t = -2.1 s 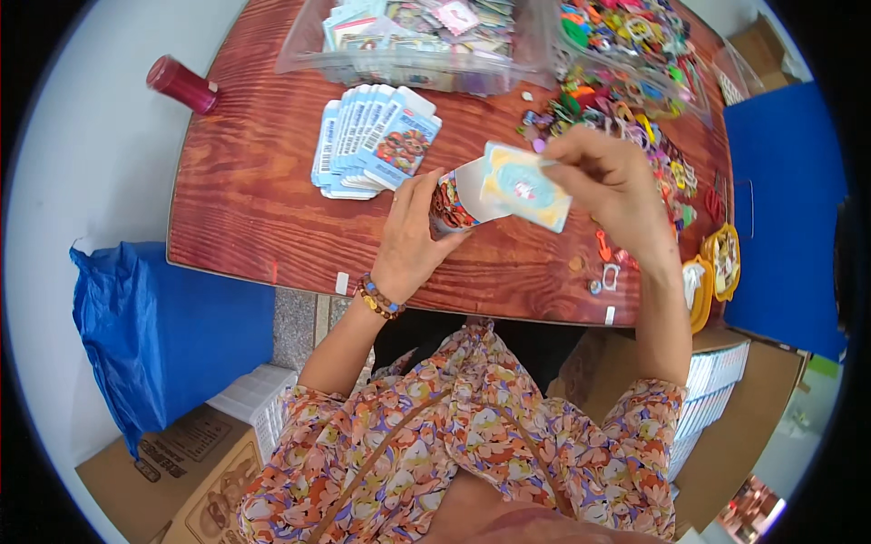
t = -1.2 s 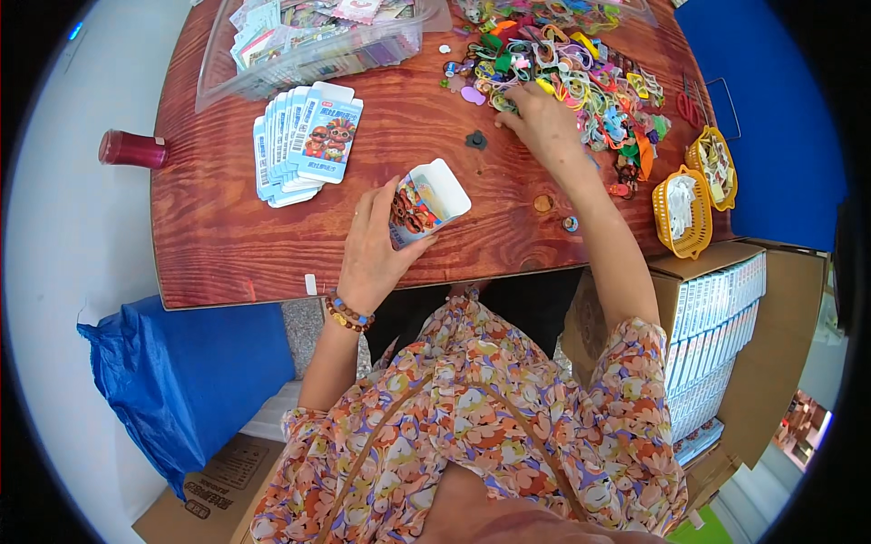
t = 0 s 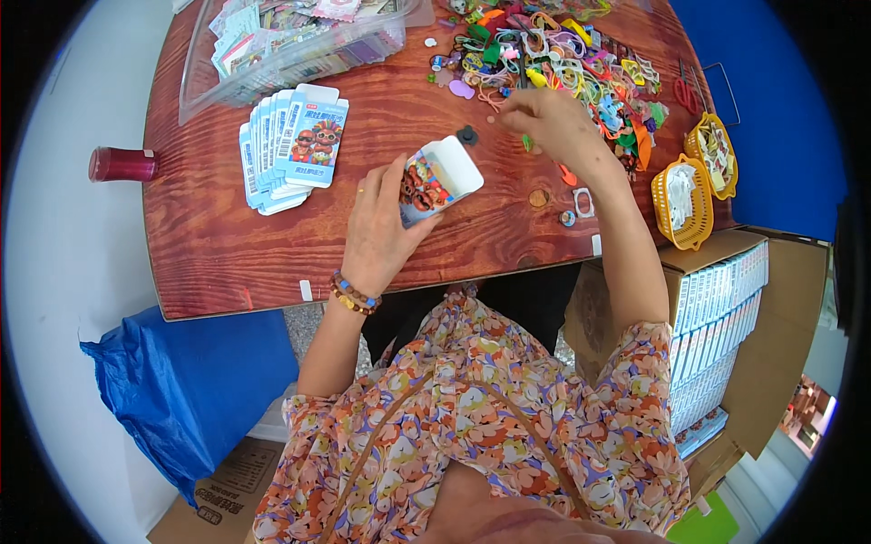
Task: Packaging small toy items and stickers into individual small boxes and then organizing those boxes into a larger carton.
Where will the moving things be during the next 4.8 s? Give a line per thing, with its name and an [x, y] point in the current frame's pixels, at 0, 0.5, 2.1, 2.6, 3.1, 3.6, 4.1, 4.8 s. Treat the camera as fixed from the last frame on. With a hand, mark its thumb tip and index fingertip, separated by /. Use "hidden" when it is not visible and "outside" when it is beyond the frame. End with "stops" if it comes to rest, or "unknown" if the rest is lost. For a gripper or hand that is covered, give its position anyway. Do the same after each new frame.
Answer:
small blue cartoon box: [433, 182] [415, 188] [498, 195] [505, 201] [524, 208] [535, 212] [556, 211] [574, 190]
dark green plastic toy: [491, 54] [491, 42] [559, 207] [581, 215] [612, 225] [624, 226] [645, 223] hidden
small white sticker packet: hidden hidden hidden hidden hidden [683, 183] [682, 178] [605, 177]
left hand: [430, 218]/[403, 157] [421, 220]/[386, 163] [492, 230]/[474, 163] [505, 236]/[488, 170] [518, 243]/[515, 175] [525, 245]/[528, 174] [541, 242]/[548, 172] [562, 221]/[563, 154]
right hand: [501, 116]/[501, 118] [519, 47]/[526, 45] [661, 161]/[656, 154] [692, 180]/[692, 179] [659, 182]/[664, 176] [684, 176]/[684, 175] [683, 174]/[684, 179] [621, 183]/[622, 183]

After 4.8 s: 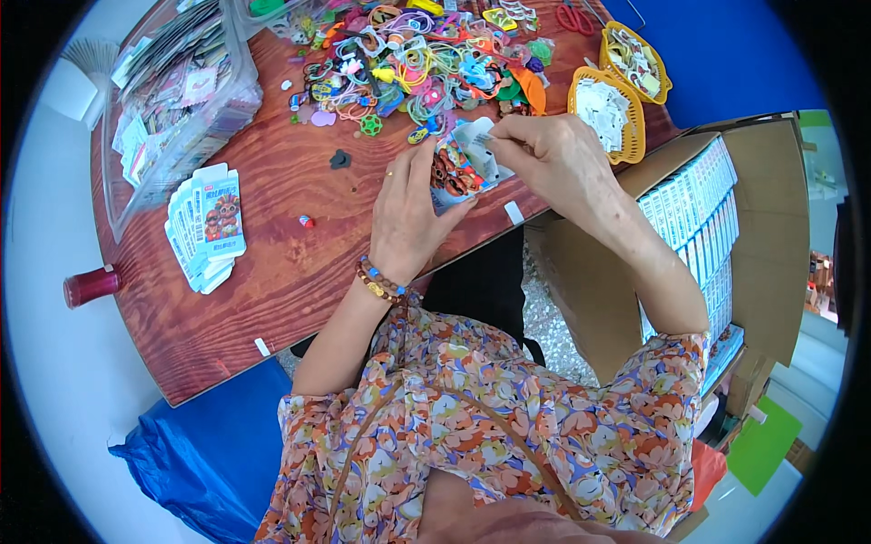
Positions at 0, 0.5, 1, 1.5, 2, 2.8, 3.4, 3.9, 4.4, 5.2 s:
small blue cartoon box: [461, 167] [452, 172] [446, 165] [449, 169] [428, 179] [396, 196] [403, 197] [413, 182] [393, 198] [370, 180]
small white sticker packet: [479, 143] [461, 139] [461, 148] [469, 147] hidden hidden hidden hidden hidden hidden
small pale yellow sticker: hidden hidden hidden hidden hidden hidden [646, 74] [442, 162] hidden hidden
left hand: [464, 202]/[432, 137] [458, 205]/[425, 138] [452, 199]/[414, 135] [453, 201]/[414, 136] unknown
right hand: [497, 142]/[503, 140] [483, 148]/[486, 146] [486, 139]/[487, 136] [490, 141]/[483, 138] [467, 157]/[459, 144] [651, 74]/[656, 68] [652, 74]/[656, 69] [458, 153]/[452, 152] [407, 169]/[402, 159] [397, 191]/[390, 156]

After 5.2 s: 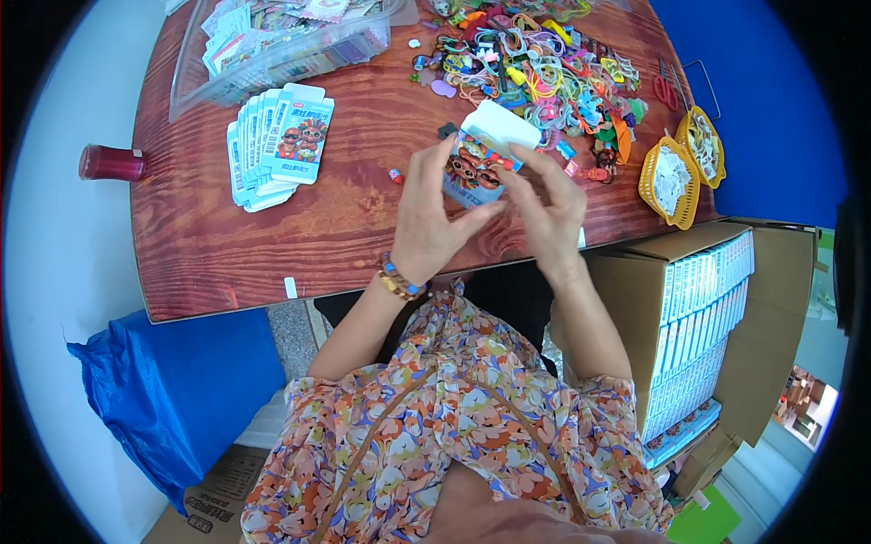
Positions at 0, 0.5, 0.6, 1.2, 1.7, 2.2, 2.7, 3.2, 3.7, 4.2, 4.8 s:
small blue cartoon box: [483, 160] [479, 216] [479, 222] [483, 233] [483, 240] [477, 246] [478, 238] [500, 243] [773, 265] hidden hidden
left hand: [484, 196]/[447, 137] [466, 227]/[466, 176] [466, 228]/[465, 182] [469, 237]/[458, 190] [475, 246]/[455, 189] [472, 244]/[461, 190] [470, 233]/[465, 192] [487, 241]/[489, 209] [480, 228]/[478, 172] [450, 234]/[456, 197] [315, 157]/[263, 132]
right hand: [505, 180]/[511, 147] [509, 207]/[508, 180] [505, 208]/[504, 182] [507, 202]/[493, 186] [510, 213]/[492, 199] [506, 218]/[491, 207] [503, 226]/[495, 196] [523, 228]/[517, 200] [769, 284]/[781, 273] [741, 280]/[743, 275] [778, 255]/[779, 247]

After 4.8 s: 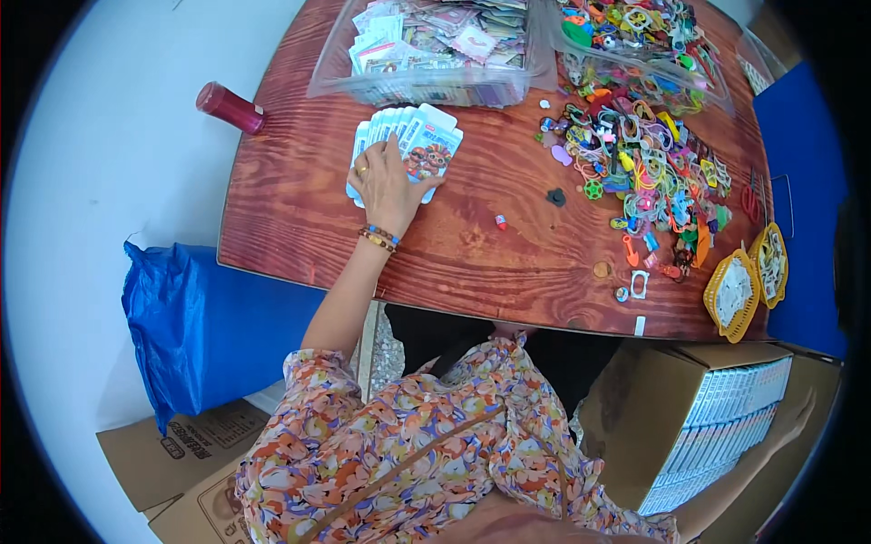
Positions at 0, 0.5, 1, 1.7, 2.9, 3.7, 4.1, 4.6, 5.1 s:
small blue cartoon box: [429, 156] [411, 151] [511, 216] [540, 232] [547, 289] [546, 298] [547, 303] [544, 309] [560, 239]
left hand: [432, 177]/[392, 137] [396, 154]/[375, 146] [496, 231]/[473, 179] [542, 252]/[524, 209] [537, 296]/[541, 247] [539, 299]/[538, 237] [544, 306]/[550, 257] [536, 304]/[543, 272] [527, 282]/[492, 200]
right hand: [808, 389]/[812, 381] [717, 211]/[711, 189] [532, 194]/[524, 189] [559, 241]/[579, 213] [591, 248]/[579, 244] [576, 284]/[565, 259] [574, 290]/[571, 262] [571, 296]/[563, 277] [588, 231]/[576, 220]

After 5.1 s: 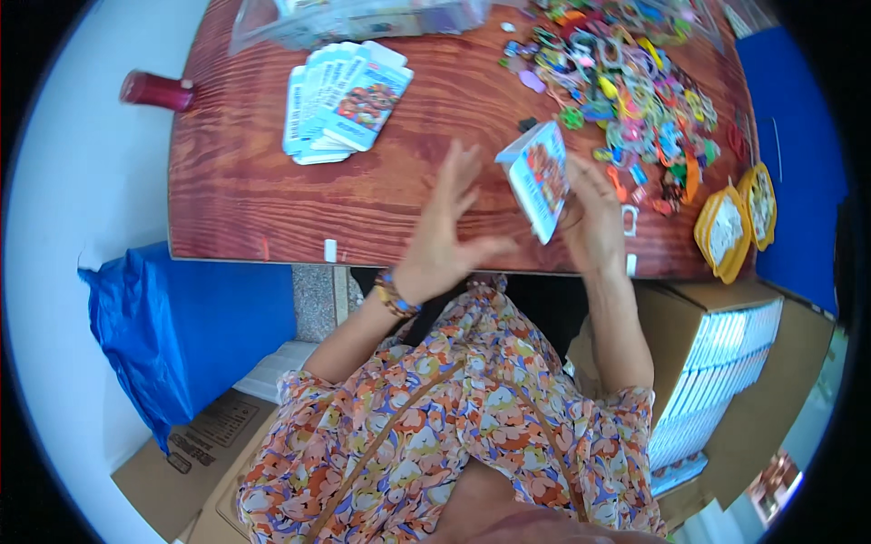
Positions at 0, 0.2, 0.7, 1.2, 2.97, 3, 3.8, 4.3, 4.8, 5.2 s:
small blue cartoon box: [539, 177] [466, 203] [376, 178] [421, 181] [434, 175] [424, 177] [442, 138] [462, 155] [474, 150] [482, 151]
tiny red and pink toy: [469, 159] [469, 159] [469, 159] [545, 126] [572, 169] stops
pink sticker packet: hidden hidden hidden hidden outside outside [462, 95] [501, 145] stops
left hand: [504, 228]/[453, 138] [505, 238]/[441, 146] [413, 210]/[363, 152] [441, 217]/[396, 145] [450, 208]/[411, 140] [443, 210]/[399, 145] [463, 174]/[409, 113] [478, 189]/[440, 117] [475, 189]/[444, 117] [478, 186]/[452, 116]
right hand: [568, 165]/[553, 153] [490, 189]/[474, 184] [506, 154]/[505, 148] [547, 132]/[550, 118] outside outside [494, 104]/[493, 55] [526, 141]/[520, 105] [524, 170]/[511, 145] [544, 166]/[525, 146]

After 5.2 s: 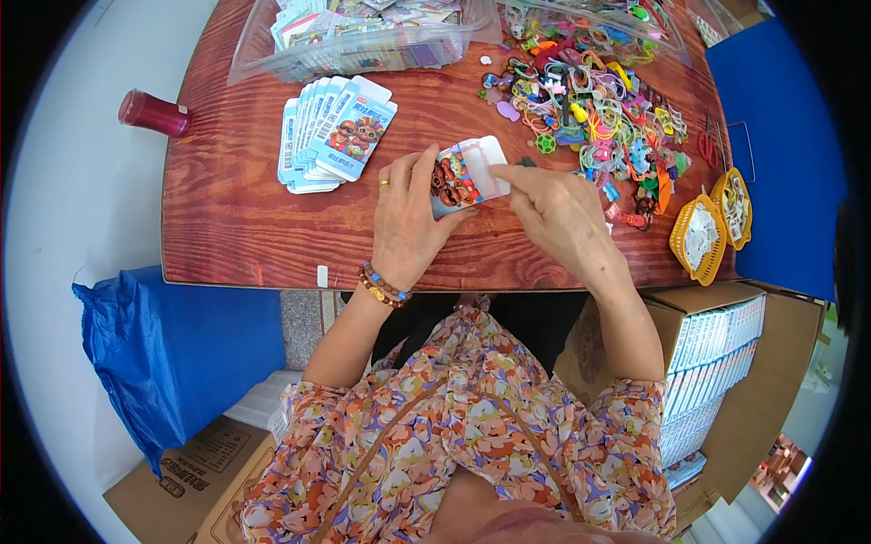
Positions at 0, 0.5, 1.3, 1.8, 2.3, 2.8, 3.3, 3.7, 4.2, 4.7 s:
small blue cartoon box: [464, 178] [458, 181] [467, 189] [476, 189] [455, 185] [487, 200] [510, 208] [530, 211] [533, 210] [554, 217]
tiny red and pink toy: [547, 190] [547, 190] [545, 170] [500, 195] hidden hidden hidden hidden hidden hidden
flat black plastic toy: [527, 163] [527, 163] [528, 170] [490, 181] [458, 178] [495, 196] [520, 205] [540, 206] [544, 206] [566, 214]
left hand: [461, 211]/[435, 146] [459, 217]/[434, 152] [462, 224]/[442, 162] [479, 223]/[459, 161] [474, 219]/[436, 161] [494, 236]/[470, 172] [508, 242]/[498, 178] [528, 246]/[523, 177] [528, 246]/[528, 179] [546, 254]/[541, 183]
right hand: [521, 189]/[503, 172] [563, 193]/[565, 178] [529, 174]/[534, 160] [514, 176]/[504, 158] [578, 154]/[573, 148] [711, 156]/[714, 167] [679, 230]/[685, 231] [691, 227]/[690, 229] [692, 237]/[695, 218] [699, 223]/[698, 221]

